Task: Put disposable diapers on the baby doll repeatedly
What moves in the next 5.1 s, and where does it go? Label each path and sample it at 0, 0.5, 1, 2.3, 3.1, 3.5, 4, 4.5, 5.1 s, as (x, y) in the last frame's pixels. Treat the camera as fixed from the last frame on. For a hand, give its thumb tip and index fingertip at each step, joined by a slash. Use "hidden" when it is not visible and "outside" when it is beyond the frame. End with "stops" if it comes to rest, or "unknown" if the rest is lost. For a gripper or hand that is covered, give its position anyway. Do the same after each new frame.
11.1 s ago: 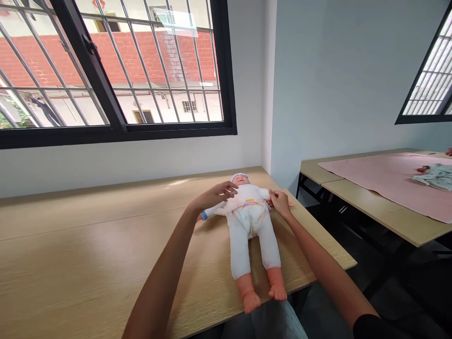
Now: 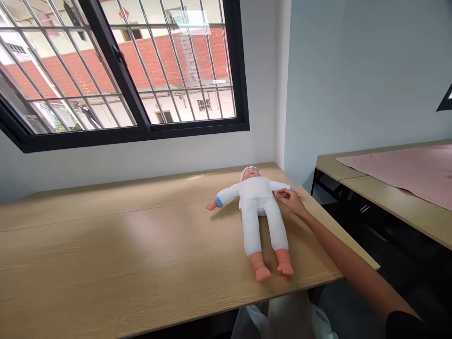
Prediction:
white disposable diaper with colorful print: hidden (275, 293) (257, 271) (265, 289) (271, 303) (273, 303) (272, 307) stops
right hand: (276, 197)/(275, 197) (273, 200)/(271, 201) (274, 254)/(268, 245) (279, 298)/(272, 306) (274, 278)/(277, 254) (279, 275)/(278, 253) (278, 285)/(285, 273) (280, 283)/(292, 278) (279, 285)/(279, 260)

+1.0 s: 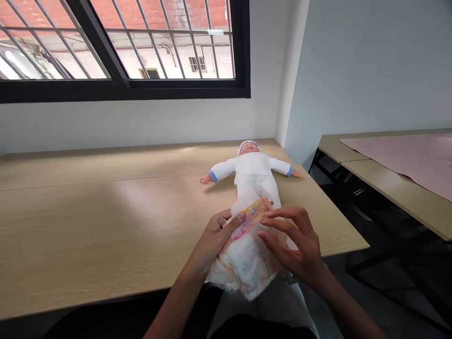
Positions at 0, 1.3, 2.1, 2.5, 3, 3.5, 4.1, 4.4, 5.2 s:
white disposable diaper with colorful print: (249, 250) (255, 266) (261, 279) (264, 279) (262, 284) (263, 283) (265, 285) (265, 287) (266, 290)
left hand: (251, 214)/(252, 221) (246, 246)/(258, 254) (260, 269)/(266, 242) (263, 269)/(266, 240) (262, 258)/(265, 236) (262, 259)/(263, 238) (259, 259)/(266, 235) (258, 266)/(265, 238) (258, 266)/(263, 240)
right hand: (268, 233)/(263, 224) (270, 276)/(262, 283) (266, 256)/(271, 233) (272, 253)/(272, 232) (270, 262)/(279, 253) (272, 261)/(286, 258) (271, 263)/(274, 241) (273, 263)/(280, 252) (276, 261)/(291, 260)

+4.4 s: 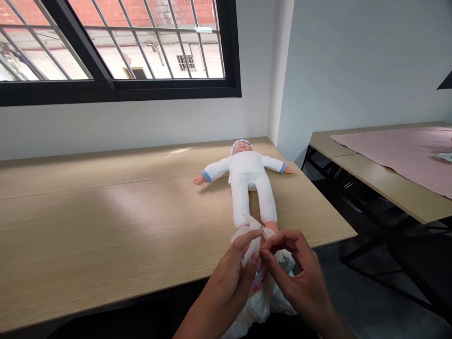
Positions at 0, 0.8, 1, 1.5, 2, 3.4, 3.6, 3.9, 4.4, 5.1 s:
white disposable diaper with colorful print: (259, 278) (259, 281) (260, 281) (260, 281) (260, 281) (257, 273) (260, 276) (258, 286) (259, 282) (259, 289)
left hand: (252, 260)/(258, 233) (252, 259)/(256, 235) (253, 260)/(257, 235) (253, 257)/(257, 234) (255, 256)/(258, 234) (265, 280)/(253, 233) (262, 274)/(251, 234) (254, 276)/(250, 238) (249, 265)/(250, 239) (257, 265)/(254, 248)
right hand: (266, 255)/(271, 244) (268, 253)/(282, 251) (269, 251)/(284, 251) (270, 250)/(285, 251) (272, 250)/(288, 253) (262, 264)/(273, 240) (270, 250)/(278, 227) (270, 253)/(264, 225) (264, 249)/(270, 226) (267, 252)/(267, 231)

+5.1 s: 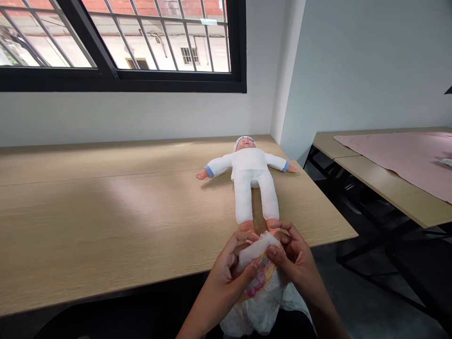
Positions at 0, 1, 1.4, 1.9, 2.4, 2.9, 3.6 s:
white disposable diaper with colorful print: (261, 283) (260, 282) (262, 276) (264, 276) (263, 274) (262, 275) (255, 278)
left hand: (261, 260)/(257, 243) (260, 260)/(250, 227) (252, 251)/(243, 231) (263, 258)/(260, 259) (257, 256)/(253, 264) (255, 255)/(252, 245) (264, 260)/(248, 239)
right hand: (271, 248)/(270, 228) (269, 246)/(270, 227) (274, 241)/(275, 226) (275, 239)/(277, 226) (273, 242)/(278, 227) (271, 244)/(276, 229) (264, 268)/(258, 237)

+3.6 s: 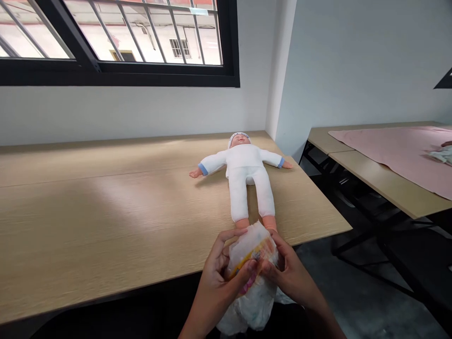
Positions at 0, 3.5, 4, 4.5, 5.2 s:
baby doll in white outfit: (246, 174) (244, 167) (242, 162) (240, 159) (235, 127)
white disposable diaper with colorful print: (252, 277) (404, 175) (304, 206) (295, 208) (262, 219)
left hand: (261, 259)/(244, 237) (243, 216)/(252, 217) (230, 202)/(242, 207) (220, 181)/(243, 188) (222, 90)/(250, 92)
right hand: (261, 266)/(255, 235) (344, 196)/(337, 181) (303, 217)/(293, 202) (305, 230)/(286, 213) (277, 240)/(258, 225)

